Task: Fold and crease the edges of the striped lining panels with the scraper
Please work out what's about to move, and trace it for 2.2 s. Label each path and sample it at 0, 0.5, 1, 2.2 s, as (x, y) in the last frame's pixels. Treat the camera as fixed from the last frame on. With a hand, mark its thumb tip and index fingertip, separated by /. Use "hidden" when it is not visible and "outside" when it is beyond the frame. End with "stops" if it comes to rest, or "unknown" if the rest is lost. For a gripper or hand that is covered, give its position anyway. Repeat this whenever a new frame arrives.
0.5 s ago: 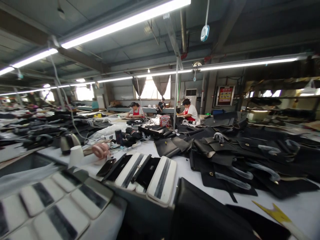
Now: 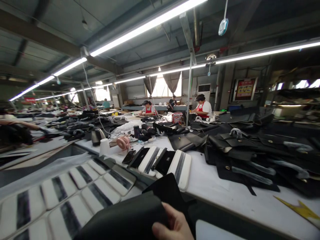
black base panel with metal studs: (167, 190) outside outside outside
black leather bag body with white striped lining: (125, 220) outside hidden hidden
right hand: (156, 234)/(152, 202) (174, 234)/(167, 227) outside/(174, 229) outside

